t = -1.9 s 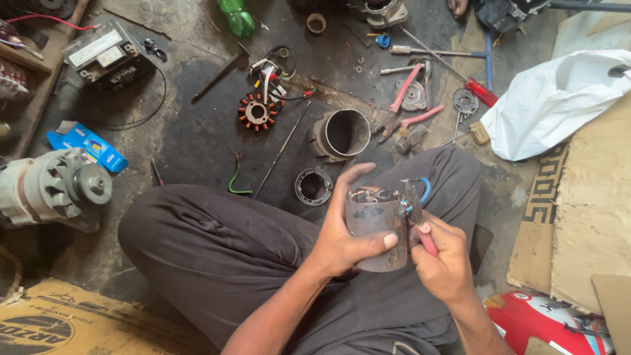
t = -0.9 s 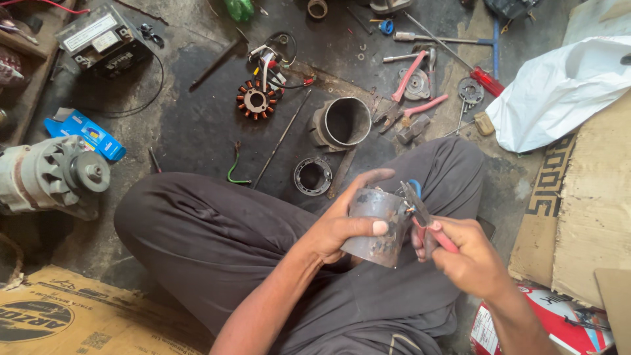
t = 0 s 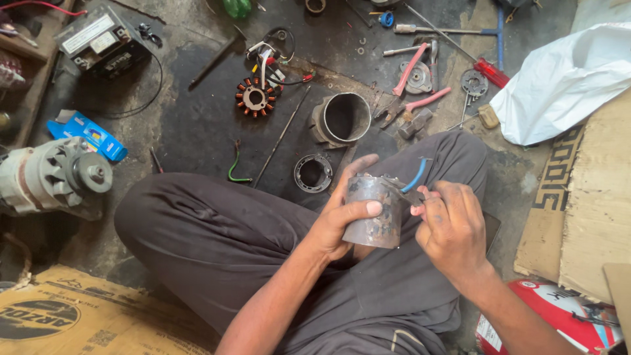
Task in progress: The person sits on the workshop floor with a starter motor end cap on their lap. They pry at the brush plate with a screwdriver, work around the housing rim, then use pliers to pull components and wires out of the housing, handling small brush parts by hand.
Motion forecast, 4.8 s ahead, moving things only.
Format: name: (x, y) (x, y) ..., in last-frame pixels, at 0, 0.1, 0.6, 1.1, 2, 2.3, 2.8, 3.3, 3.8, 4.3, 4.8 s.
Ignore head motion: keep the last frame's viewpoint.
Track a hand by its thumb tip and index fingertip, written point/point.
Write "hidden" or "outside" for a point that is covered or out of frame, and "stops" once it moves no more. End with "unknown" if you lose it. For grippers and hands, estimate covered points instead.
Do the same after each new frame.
cylindrical starter motor housing with brush plate: (374, 211) (374, 210) (371, 209) (373, 204) (371, 234) (374, 250) (379, 248) (360, 195) (378, 206) (361, 224) (239, 104)
pink-handled needle-nose pliers: (414, 199) (416, 196) (411, 196) (412, 211) (413, 216) (423, 235) (425, 222) (384, 253) (406, 220) (392, 214) (405, 218)
short blue wire with ring terminal: (418, 177) (419, 173) (414, 169) (424, 170) (419, 233) (430, 268) (422, 255) (411, 228) (402, 204) (398, 201) (424, 195)
left hand: (375, 208)/(374, 157) (378, 209)/(372, 154) (385, 216)/(356, 152) (399, 224)/(353, 173) (373, 230)/(383, 175) (378, 223)/(408, 210) (382, 235)/(408, 202) (352, 229)/(389, 243) (385, 239)/(362, 171) (365, 239)/(357, 196) (248, 122)/(239, 62)
right hand: (428, 207)/(423, 189) (424, 202)/(424, 191) (410, 200)/(412, 193) (407, 263)/(395, 221) (418, 225)/(422, 209) (412, 222)/(429, 203) (415, 225)/(432, 206) (403, 279)/(390, 265) (402, 240)/(397, 221) (392, 230)/(381, 219) (406, 272)/(405, 259)

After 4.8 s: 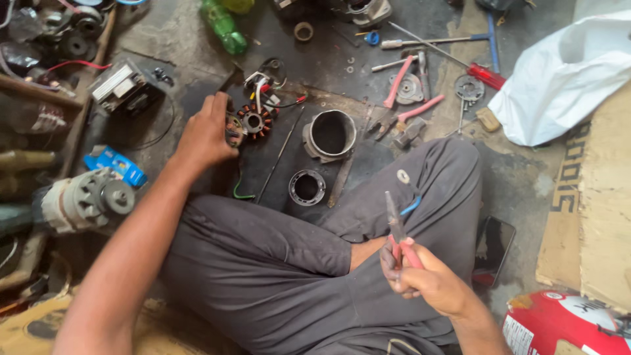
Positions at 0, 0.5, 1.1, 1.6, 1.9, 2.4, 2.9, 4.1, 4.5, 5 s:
cylindrical starter motor housing with brush plate: (231, 130) (216, 138) stops
pink-handled needle-nose pliers: (396, 227) (381, 232) (390, 211) (391, 229) (388, 228) (385, 227) (380, 226) (378, 229) (378, 234) (383, 232)
short blue wire with ring terminal: (413, 203) (355, 223) (361, 204) (372, 214) (372, 218) (367, 218) (370, 219) (366, 221) (375, 223) (373, 219)
left hand: (244, 145)/(231, 93) (336, 206)/(330, 186) (353, 214)/(352, 200) (362, 225)/(366, 213) (365, 236)/(367, 218) (363, 230)/(365, 219) (364, 231)/(357, 223) (358, 225)/(359, 226) (358, 233)/(364, 241) (364, 235)/(359, 221)
right hand: (399, 282)/(398, 268) (391, 244)/(393, 231) (409, 227)/(413, 216) (393, 283)/(374, 248) (390, 279)/(374, 237) (382, 278)/(367, 235) (381, 277)/(363, 245) (379, 254)/(365, 231) (378, 233)/(368, 224) (385, 257)/(376, 251)

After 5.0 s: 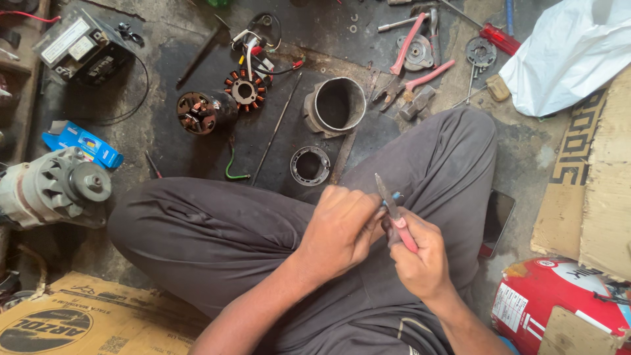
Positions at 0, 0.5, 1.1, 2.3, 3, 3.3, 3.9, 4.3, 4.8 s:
pink-handled needle-nose pliers: (394, 212) (387, 208) (386, 215) (396, 211) (429, 189) (411, 201) (441, 176) (414, 199) (400, 212)
short blue wire with ring terminal: (387, 200) (374, 200) (366, 213) (377, 213) (368, 189) (379, 192) (390, 200) (385, 206) (387, 206)
left hand: (383, 220)/(379, 205) (383, 223)/(364, 211) (382, 228)/(379, 212) (394, 229)/(377, 218) (371, 201)/(373, 191) (381, 205)/(381, 186) (391, 214)/(390, 201) (385, 215)/(384, 210) (386, 214)/(381, 216)
right hand: (396, 238)/(387, 232) (393, 230)/(380, 218) (412, 266)/(383, 230) (418, 252)/(393, 229) (431, 246)/(420, 204) (419, 247)/(409, 213) (412, 212)/(419, 186) (416, 246)/(403, 211) (407, 258)/(392, 210)

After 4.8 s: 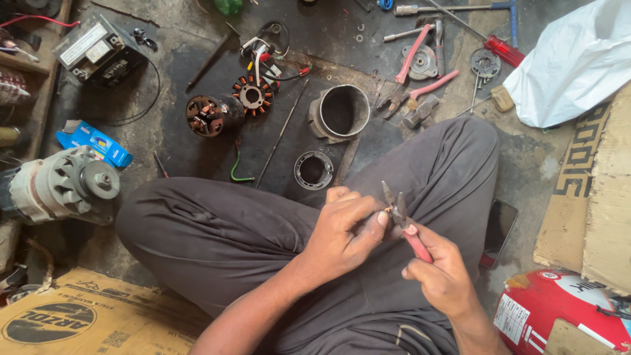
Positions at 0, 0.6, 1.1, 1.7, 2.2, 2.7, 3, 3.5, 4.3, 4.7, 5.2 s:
pink-handled needle-nose pliers: (401, 218) (401, 219) (397, 217) (388, 214) (399, 205) (440, 217) (404, 293) (403, 283) stops
short blue wire with ring terminal: (387, 211) (386, 211) hidden hidden hidden (360, 183) (369, 199) (383, 225) (398, 237) (401, 238) (415, 245)
left hand: (387, 219)/(382, 221) (388, 220)/(381, 223) (373, 207)/(377, 229) (374, 220)/(356, 204) (376, 200)/(378, 192) (373, 194)/(354, 186) (302, 141)/(308, 139) (384, 209)/(389, 203) (381, 210)/(386, 207) (381, 215)/(386, 210) (390, 222)/(388, 218)
right hand: (407, 264)/(393, 216) (410, 250)/(402, 239) (407, 256)/(391, 236) (398, 251)/(390, 239) (411, 227)/(406, 217) (455, 255)/(446, 239) (430, 329)/(411, 296) (393, 222)/(393, 206) (401, 223)/(393, 216) (402, 222)/(392, 216) (418, 229)/(406, 219)

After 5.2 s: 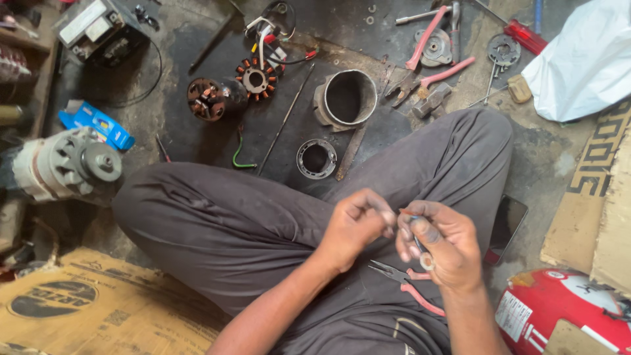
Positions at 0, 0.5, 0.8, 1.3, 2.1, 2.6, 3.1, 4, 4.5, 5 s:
short blue wire with ring terminal: (417, 240) (418, 245) (421, 244) (417, 239) (422, 226) (392, 206) (359, 172) (349, 168) (365, 175) (373, 175)
left hand: (392, 215)/(390, 211) (401, 228)/(394, 210) (392, 226)/(394, 207) (402, 239)/(407, 228) (393, 205)/(395, 202) (381, 203)/(375, 202) (309, 165)/(306, 157) (321, 167)/(317, 155) (352, 179)/(352, 163) (357, 187)/(354, 166)
right hand: (421, 223)/(409, 213) (419, 229)/(407, 219) (422, 227)/(408, 218) (425, 242)/(426, 226) (422, 228)/(437, 217) (401, 208)/(405, 200) (356, 173)/(360, 164) (346, 169)/(348, 161) (366, 184)/(366, 177) (376, 179)/(380, 167)

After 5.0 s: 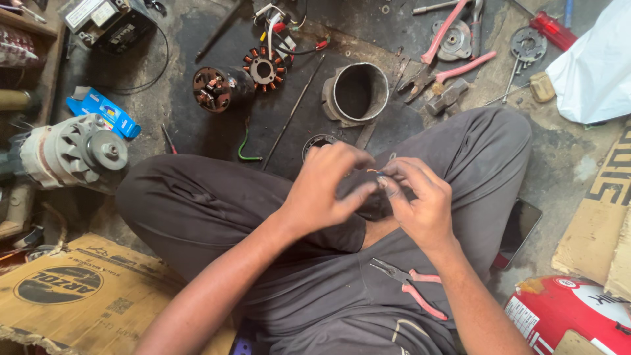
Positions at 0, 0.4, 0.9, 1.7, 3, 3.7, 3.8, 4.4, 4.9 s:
short blue wire with ring terminal: (381, 175) (369, 176) (357, 163) (350, 164) (347, 160) (356, 162) (355, 162) (350, 158) (347, 155)
small round metal end cap: (319, 147) (319, 147) (325, 154) (326, 154) (326, 152) (337, 158) (340, 156) (333, 153) (328, 153)
left hand: (364, 187)/(362, 165) (359, 166)/(358, 170) (320, 158)/(317, 147) (331, 164)/(329, 152) (329, 153)/(320, 150) (326, 156)/(328, 141) (331, 156)/(331, 143) (336, 163)/(341, 149) (332, 156)/(337, 146)
right hand: (384, 179)/(389, 167) (376, 183)/(378, 171) (359, 168)/(363, 158) (348, 164)/(349, 155) (350, 161)/(348, 149) (349, 156)/(347, 143) (350, 157)/(348, 142) (347, 155)/(347, 145) (348, 156)/(350, 148)

